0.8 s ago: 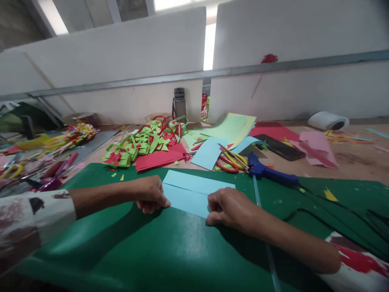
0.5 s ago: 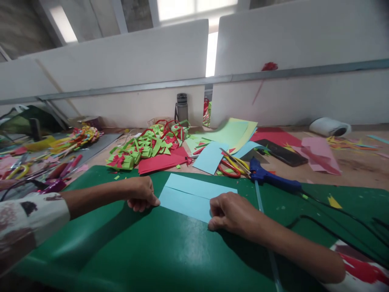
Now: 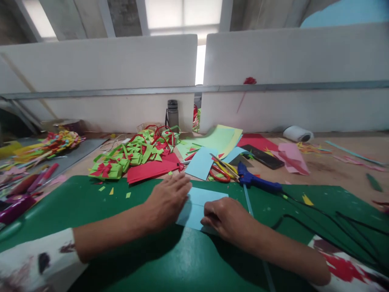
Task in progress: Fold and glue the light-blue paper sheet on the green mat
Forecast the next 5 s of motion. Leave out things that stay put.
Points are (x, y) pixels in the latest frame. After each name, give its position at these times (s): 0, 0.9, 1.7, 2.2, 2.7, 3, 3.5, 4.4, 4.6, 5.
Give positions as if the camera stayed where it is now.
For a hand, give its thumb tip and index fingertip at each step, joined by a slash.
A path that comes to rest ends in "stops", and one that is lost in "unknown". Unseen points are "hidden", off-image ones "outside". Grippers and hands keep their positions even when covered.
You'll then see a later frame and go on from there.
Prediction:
large light-blue paper sheet: (196, 208) (193, 209) (191, 204) (192, 203) (199, 202) (194, 206) (193, 208) (189, 198) (183, 212) (184, 207)
left hand: (184, 197)/(190, 188) (178, 213)/(170, 189) (191, 229)/(193, 230) (189, 227)/(188, 229) (176, 213)/(199, 206) (177, 211)/(186, 215) (176, 213)/(186, 213) (161, 196)/(160, 202) (154, 212)/(153, 215) (155, 217)/(162, 219)
right hand: (204, 218)/(207, 223) (208, 222)/(216, 201) (216, 204)/(211, 204) (216, 195)/(210, 197) (221, 201)/(214, 201) (226, 206)/(214, 208) (212, 197)/(211, 203) (224, 200)/(218, 207) (222, 209)/(209, 214) (219, 223)/(208, 222)

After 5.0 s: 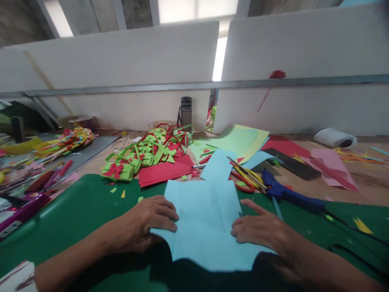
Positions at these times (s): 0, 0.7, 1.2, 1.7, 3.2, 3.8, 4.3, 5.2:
large light-blue paper sheet: (205, 225) (206, 224) (203, 223) (208, 213) (209, 222) (212, 222) (210, 220) (206, 217)
left hand: (172, 235)/(179, 236) (179, 232)/(174, 233) (170, 232)/(172, 236) (173, 216)/(176, 193) (231, 274)/(215, 215) (207, 259)/(209, 207) (160, 196)/(158, 195) (167, 206)/(165, 187)
right hand: (250, 250)/(236, 246) (252, 260)/(248, 267) (255, 265)/(233, 246) (236, 217)/(231, 207) (223, 202)/(230, 209) (225, 203)/(232, 211) unknown

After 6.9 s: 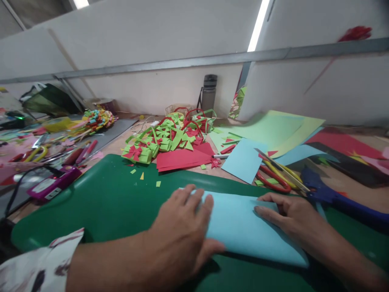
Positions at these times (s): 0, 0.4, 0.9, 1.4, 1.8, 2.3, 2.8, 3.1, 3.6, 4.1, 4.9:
left hand: (220, 238)/(210, 198) (243, 259)/(229, 206) (252, 273)/(228, 209) (248, 272)/(228, 209) (244, 265)/(228, 206) (242, 258)/(226, 204) unknown
right hand: (254, 205)/(256, 212) (254, 205)/(257, 214) (254, 201)/(259, 216) (252, 199)/(263, 219) (252, 198)/(264, 219) unknown

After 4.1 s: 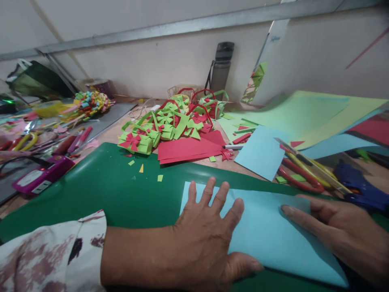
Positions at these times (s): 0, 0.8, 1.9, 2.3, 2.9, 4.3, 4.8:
large light-blue paper sheet: (250, 230) (247, 226) (243, 226) stops
right hand: (280, 206)/(290, 228) (281, 208)/(296, 224) (286, 205)/(295, 217) (288, 212)/(280, 201) (286, 207)/(282, 200) (263, 276)/(247, 214) (256, 278)/(244, 216)

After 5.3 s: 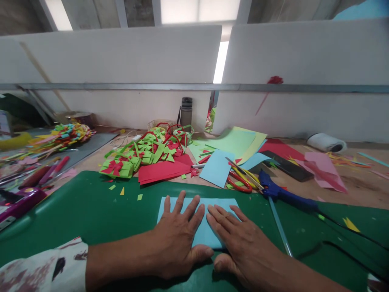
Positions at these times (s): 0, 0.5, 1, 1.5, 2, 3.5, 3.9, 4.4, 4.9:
left hand: (216, 253)/(206, 209) (180, 243)/(182, 205) outside/(214, 235) outside/(194, 249) (137, 271)/(157, 251) (204, 276)/(214, 224) (207, 279)/(218, 224) (214, 277)/(220, 222) (210, 275)/(219, 222)
right hand: (210, 262)/(204, 219) (208, 268)/(204, 218) (209, 270)/(203, 219) (210, 271)/(205, 219) (209, 269)/(204, 218) (224, 261)/(222, 215) (240, 202)/(237, 206) stops

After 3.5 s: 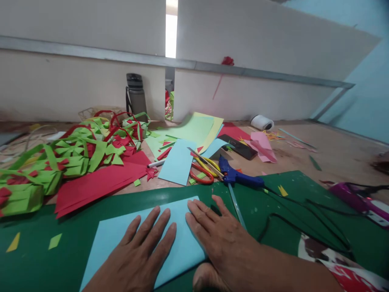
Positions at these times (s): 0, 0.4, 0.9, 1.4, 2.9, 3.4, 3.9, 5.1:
large light-blue paper sheet: (157, 241) (155, 240) (155, 241) (155, 241) (155, 240) (155, 239) (156, 239) (165, 235)
left hand: outside/(178, 232) outside/(181, 234) outside/(182, 233) outside/(181, 233) (166, 280)/(180, 234) (170, 285)/(181, 234) outside/(181, 232) outside/(180, 226)
right hand: outside/(185, 219) (203, 198)/(200, 203) (200, 197)/(200, 202) (201, 197)/(202, 203) (201, 206)/(206, 213) (201, 205)/(206, 213) (202, 205)/(206, 213) (204, 212)/(198, 197)

